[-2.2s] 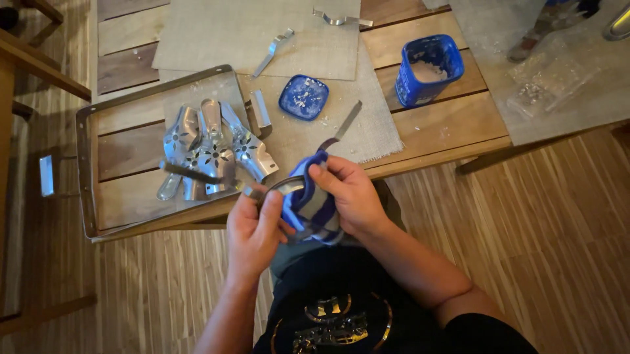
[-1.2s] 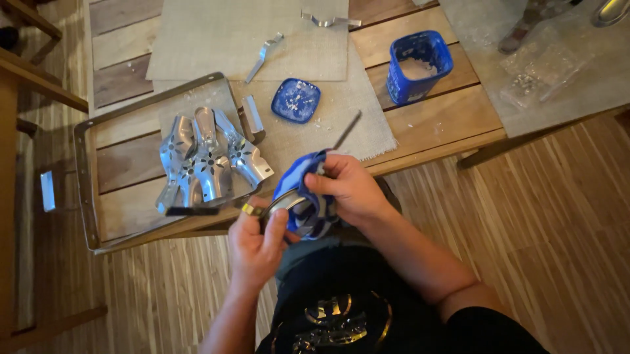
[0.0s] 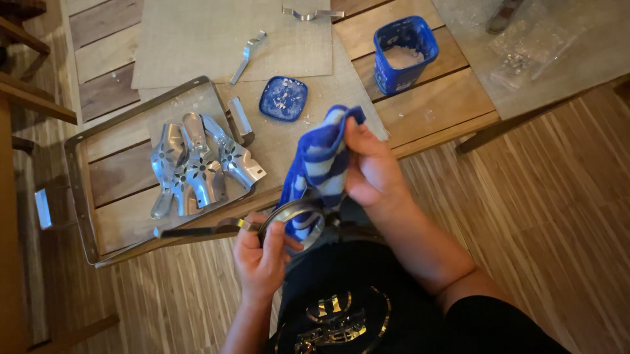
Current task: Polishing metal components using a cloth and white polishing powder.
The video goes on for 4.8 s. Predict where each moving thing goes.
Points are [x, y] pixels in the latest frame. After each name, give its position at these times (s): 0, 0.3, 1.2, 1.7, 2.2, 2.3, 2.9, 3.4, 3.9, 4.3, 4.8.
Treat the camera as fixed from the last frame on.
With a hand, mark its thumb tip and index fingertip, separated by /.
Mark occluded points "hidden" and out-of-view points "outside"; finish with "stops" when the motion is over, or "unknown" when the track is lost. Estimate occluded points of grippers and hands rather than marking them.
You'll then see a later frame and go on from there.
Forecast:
three-legged metal ring stand: [292, 226] [290, 228] [235, 267] [243, 249] [238, 253] [237, 249] [227, 244] [220, 232] [241, 222] [247, 222] [289, 219]
blue and white striped cloth: [320, 169] [322, 175] [348, 219] [332, 212] [353, 215] [346, 206] [343, 170] [363, 165] [377, 164] [373, 173] [313, 200]
left hand: [276, 224]/[277, 230] [274, 230]/[270, 227] [247, 278]/[223, 276] [237, 254]/[228, 253] [235, 258]/[215, 257] [232, 253]/[224, 252] [183, 236]/[198, 233] [173, 225]/[190, 225] [196, 210]/[211, 219] [204, 206]/[219, 223] [268, 213]/[274, 219]
right hand: [353, 120]/[336, 120] [354, 129]/[339, 132] [357, 205]/[332, 205] [371, 183]/[354, 186] [361, 201]/[341, 203] [356, 188]/[340, 190] [386, 138]/[360, 130] [376, 150]/[354, 144] [392, 176]/[374, 169] [344, 161]/[327, 155] [313, 183]/[304, 181]

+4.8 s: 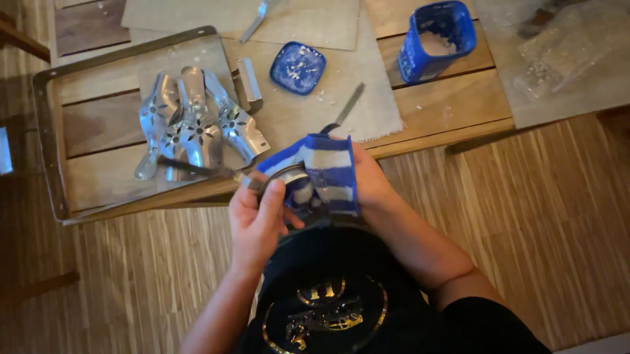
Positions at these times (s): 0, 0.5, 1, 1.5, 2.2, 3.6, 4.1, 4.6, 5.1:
three-legged metal ring stand: [292, 193] [309, 207] [298, 194] [311, 207] [228, 211] [129, 130] [140, 128] [133, 135] [133, 135]
blue and white striped cloth: [320, 175] [340, 160] [328, 171] [353, 142] [366, 145] [343, 138] [344, 139] [339, 145] [338, 146]
left hand: [272, 183]/[277, 191] [297, 204]/[296, 211] [289, 192]/[289, 201] [298, 207]/[297, 216] [184, 199]/[194, 207] [87, 119]/[98, 119] [94, 111]/[92, 130] [284, 60]/[278, 55] [284, 51]/[284, 48]
right hand: [323, 157]/[312, 154] [338, 140]/[343, 131] [319, 153]/[311, 145] [375, 102]/[363, 101] [392, 97]/[362, 101] [381, 104]/[354, 94] [390, 102]/[356, 91] [382, 103]/[344, 96] [385, 103]/[348, 93]

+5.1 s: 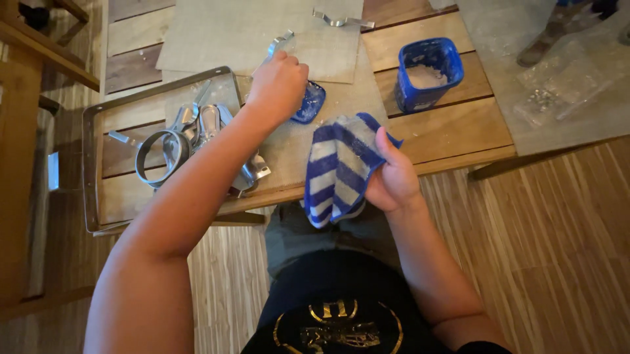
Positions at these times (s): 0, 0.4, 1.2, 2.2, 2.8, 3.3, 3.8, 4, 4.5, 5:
three-legged metal ring stand: [162, 157] [162, 157] [162, 157] [162, 157] [173, 152] [227, 137] [298, 158] [298, 162] [296, 167] [286, 188]
blue and white striped cloth: [342, 167] [342, 170] [341, 214] [320, 238] [331, 226] [342, 179] [329, 174] [333, 176] [328, 182] [317, 200]
left hand: [297, 84]/[298, 81] [346, 112]/[341, 108] [338, 191]/[321, 178] [307, 227]/[297, 213] [186, 164]/[160, 150] [240, 178]/[236, 174] [308, 195]/[304, 188] [310, 200]/[306, 191] [308, 209]/[304, 200] [242, 176]/[241, 157]
right hand: [384, 128]/[351, 120] [385, 126]/[351, 120] [360, 169]/[327, 180] [330, 210]/[320, 211] [345, 199]/[329, 201] [361, 147]/[352, 153] [334, 158]/[334, 146] [336, 161]/[323, 153] [330, 177]/[319, 159] [327, 184]/[312, 176]

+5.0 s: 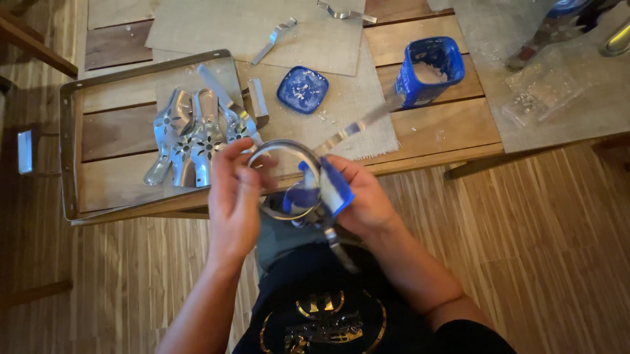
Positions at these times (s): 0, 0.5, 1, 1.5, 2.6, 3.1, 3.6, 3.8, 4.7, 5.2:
three-legged metal ring stand: [283, 180] [287, 199] [282, 195] [306, 202] [317, 186] [323, 198] [321, 207] [320, 203] [301, 207] [299, 208]
blue and white striped cloth: [320, 192] [312, 202] [313, 211] [325, 208] [328, 176] [336, 165] [360, 149] [352, 155] [331, 204] [332, 205]
left hand: [247, 165]/[244, 145] [266, 162]/[265, 175] [241, 153]/[242, 169] [270, 167]/[268, 194] [286, 169]/[293, 187] [297, 179]/[305, 203] [300, 191]/[306, 216] [294, 184]/[301, 208] [276, 182]/[282, 201] [274, 185]/[277, 207]
right hand: [331, 176]/[315, 167] [320, 184]/[309, 187] [318, 199]/[307, 202] [349, 199]/[346, 199] [339, 162]/[330, 153] [356, 134]/[354, 130] [387, 113]/[387, 108] [373, 123]/[370, 119] [338, 196]/[321, 186] [337, 201]/[320, 191]

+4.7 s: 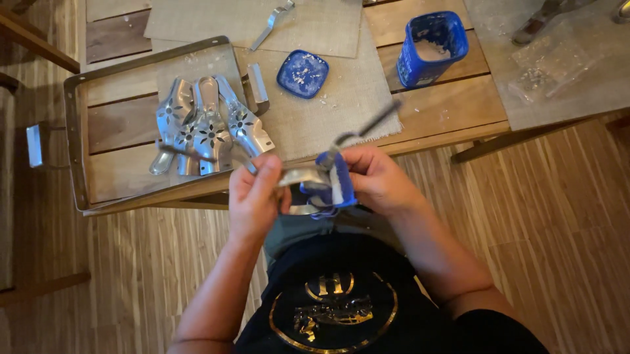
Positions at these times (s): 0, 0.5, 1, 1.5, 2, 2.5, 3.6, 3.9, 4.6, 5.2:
three-legged metal ring stand: [303, 191] [301, 192] [292, 179] [155, 176] [307, 102] [304, 119] [294, 117] [293, 132] [286, 130] [297, 153]
blue and white striped cloth: [331, 185] [331, 185] [368, 154] [457, 125] [331, 142] [332, 140] [309, 159] [315, 164] [305, 157] [308, 166]
left hand: [274, 163]/[280, 183] [271, 167]/[275, 189] [243, 169]/[259, 181] [83, 194]/[120, 201] [307, 150]/[302, 135] [314, 162]/[322, 150] [263, 88]/[284, 103] [267, 91]/[268, 99] [265, 93]/[271, 105] [280, 118]/[273, 115]
right hand: [337, 176]/[320, 167] [336, 181]/[318, 172] [403, 121]/[390, 117] [553, 73]/[536, 84] [339, 135]/[325, 123] [344, 118]/[337, 116] [326, 143]/[313, 128] [336, 134]/[321, 123] [317, 137]/[302, 127] [326, 128]/[314, 129]

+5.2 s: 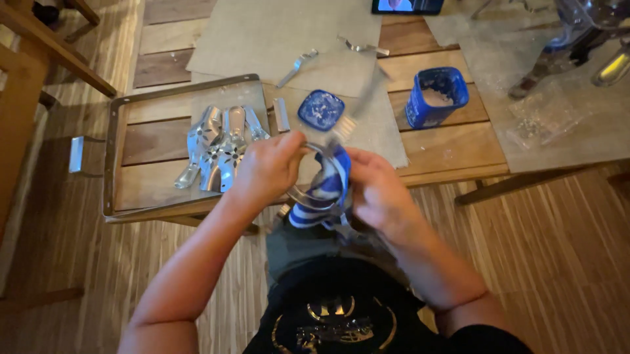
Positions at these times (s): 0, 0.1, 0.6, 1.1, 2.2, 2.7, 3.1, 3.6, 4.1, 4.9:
three-legged metal ring stand: [315, 177] [313, 178] [304, 163] [312, 181] [322, 191] [346, 152] [325, 168] [317, 190] [319, 199] [327, 146]
blue and white striped cloth: [323, 189] [326, 190] [309, 193] [327, 194] [337, 203] [368, 177] [352, 186] [341, 206] [331, 204] [333, 184]
left hand: [304, 145]/[298, 143] [308, 151]/[299, 148] [289, 129]/[296, 149] [297, 149]/[295, 149] [302, 162]/[301, 160] [326, 186]/[332, 186] [310, 170]/[312, 176] [296, 172]/[287, 165] [302, 178]/[293, 177] [295, 149]/[291, 149]
right hand: [342, 157]/[331, 157] [339, 156]/[331, 160] [313, 186]/[311, 179] [338, 163]/[331, 169] [343, 172]/[326, 171] [387, 160]/[368, 149] [371, 175]/[357, 157] [347, 190]/[346, 201] [343, 181]/[332, 182] [361, 166]/[362, 153]

